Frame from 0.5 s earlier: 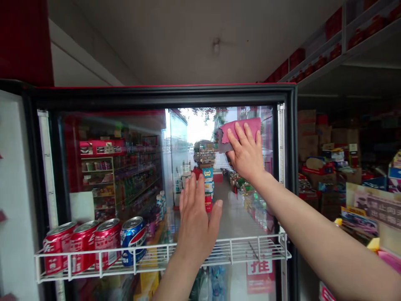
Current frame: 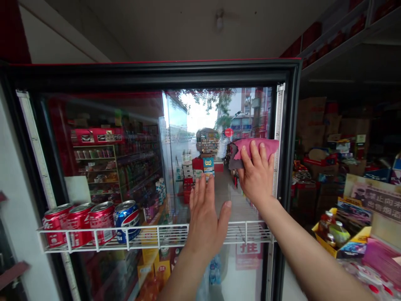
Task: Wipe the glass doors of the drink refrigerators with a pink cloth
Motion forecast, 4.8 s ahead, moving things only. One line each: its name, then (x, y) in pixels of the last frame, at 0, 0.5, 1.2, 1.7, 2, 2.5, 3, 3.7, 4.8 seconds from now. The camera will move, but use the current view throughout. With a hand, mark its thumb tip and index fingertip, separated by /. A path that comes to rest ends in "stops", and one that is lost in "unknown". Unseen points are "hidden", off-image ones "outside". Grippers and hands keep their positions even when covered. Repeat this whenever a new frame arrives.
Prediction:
pink cloth: (254, 152) (221, 161) (136, 163) (69, 171) (85, 163) (141, 152) (212, 147) (257, 178) (344, 220)
red-framed glass refrigerator door: (163, 192) (163, 192) (163, 192) (163, 192) (163, 192) (163, 192) (163, 192) (163, 192) (169, 206)
left hand: (225, 201)/(212, 176) (194, 202)/(181, 177) (116, 211)/(98, 186) (56, 224)/(37, 200) (71, 224)/(53, 199) (125, 218)/(110, 192) unknown
right hand: (240, 168)/(242, 146) (211, 178)/(207, 156) (132, 180)/(117, 164) (65, 192)/(48, 181) (84, 183)/(65, 169) (140, 172)/(124, 153) (210, 166)/(195, 148) (257, 193)/(248, 173) (355, 241)/(348, 211)

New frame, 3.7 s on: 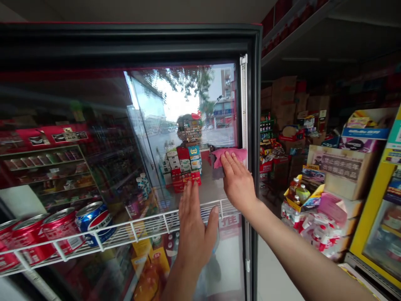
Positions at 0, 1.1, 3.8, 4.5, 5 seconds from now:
pink cloth: (228, 159) (293, 184) hidden hidden hidden
red-framed glass refrigerator door: (138, 184) (121, 205) hidden hidden hidden
left hand: (211, 206)/(196, 182) (224, 258)/(218, 231) unknown
right hand: (229, 173)/(219, 155) (299, 200)/(297, 176) unknown

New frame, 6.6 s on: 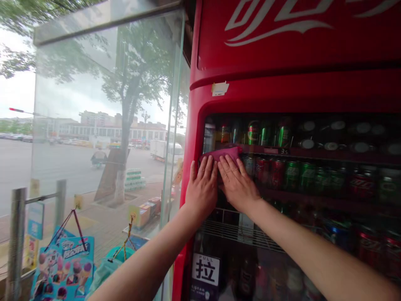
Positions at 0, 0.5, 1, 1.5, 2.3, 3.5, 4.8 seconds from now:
pink cloth: (221, 157) (219, 119) (241, 118) (293, 121) (224, 120) (232, 172) (254, 194)
left hand: (215, 183)/(217, 164) (214, 139)/(219, 122) (239, 138)/(242, 121) (282, 140)/(287, 122) (215, 142)/(219, 123) (226, 195)/(230, 175) (253, 219)/(256, 196)
right hand: (220, 183)/(217, 164) (216, 142)/(216, 123) (241, 141)/(242, 121) (286, 142)/(288, 123) (219, 144)/(216, 123) (231, 195)/(229, 176) (257, 219)/(262, 196)

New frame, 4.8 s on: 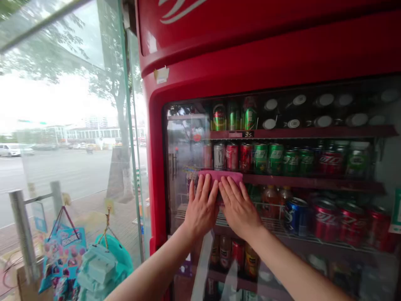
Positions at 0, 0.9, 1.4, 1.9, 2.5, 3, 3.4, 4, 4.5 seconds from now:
pink cloth: (217, 179) (210, 103) (240, 95) (279, 90) (274, 162) (289, 150) (316, 86) (324, 127) (321, 185)
left hand: (216, 203)/(217, 181) (210, 126)/(207, 105) (239, 119)/(238, 97) (276, 115)/(277, 93) (271, 186)/(272, 166) (282, 172)/(288, 152) (309, 110)/(312, 85) (311, 154)/(319, 130) (312, 210)/(319, 190)
right hand: (219, 202)/(219, 181) (208, 130)/(209, 105) (239, 125)/(239, 99) (282, 115)/(277, 93) (283, 187)/(276, 167) (300, 171)/(289, 154) (320, 107)/(308, 87) (327, 150)/(320, 129) (335, 210)/(329, 192)

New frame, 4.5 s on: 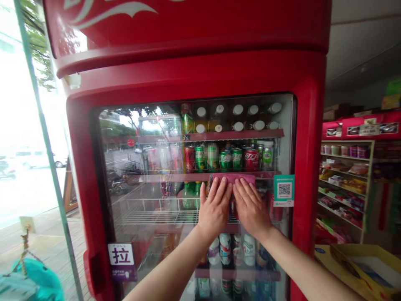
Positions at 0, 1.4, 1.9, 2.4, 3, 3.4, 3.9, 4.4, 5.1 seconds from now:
pink cloth: (232, 181) (278, 99) (278, 143) (275, 180) (258, 98) (253, 138) (250, 176) (252, 133) (273, 103)
left hand: (228, 201)/(232, 185) (277, 118)/(281, 100) (275, 164)/(281, 145) (270, 200)/(277, 182) (250, 120)/(258, 100) (246, 159)/(252, 140) (245, 196)/(248, 179) (248, 154)/(253, 136) (277, 121)/(283, 108)
right hand: (240, 199)/(231, 186) (285, 113)/(280, 101) (285, 160)/(278, 143) (280, 198)/(281, 182) (261, 117)/(254, 99) (256, 155)/(250, 140) (253, 193)/(248, 177) (256, 151)/(251, 135) (285, 110)/(282, 108)

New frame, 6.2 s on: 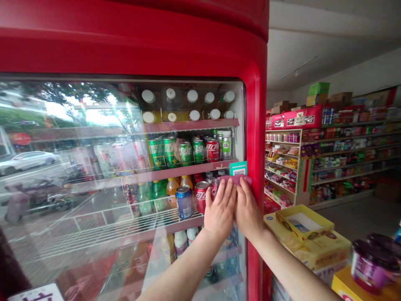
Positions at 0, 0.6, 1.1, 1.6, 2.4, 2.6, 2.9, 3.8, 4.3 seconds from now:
pink cloth: (232, 182) (233, 176) (229, 145) (228, 83) (230, 143) (227, 96) (215, 85) (85, 85) (152, 92)
left hand: (232, 202)/(238, 186) (230, 192)/(234, 178) (227, 161)/(231, 147) (228, 103)/(234, 88) (224, 163)/(234, 147) (224, 119)/(232, 100) (208, 107)/(218, 88) (83, 114)/(91, 89) (141, 116)/(151, 96)
right hand: (238, 197)/(236, 180) (238, 193)/(237, 177) (236, 156)/(231, 146) (238, 97)/(235, 87) (237, 162)/(233, 143) (231, 121)/(232, 102) (214, 108)/(218, 88) (100, 110)/(93, 87) (159, 118)/(161, 98)

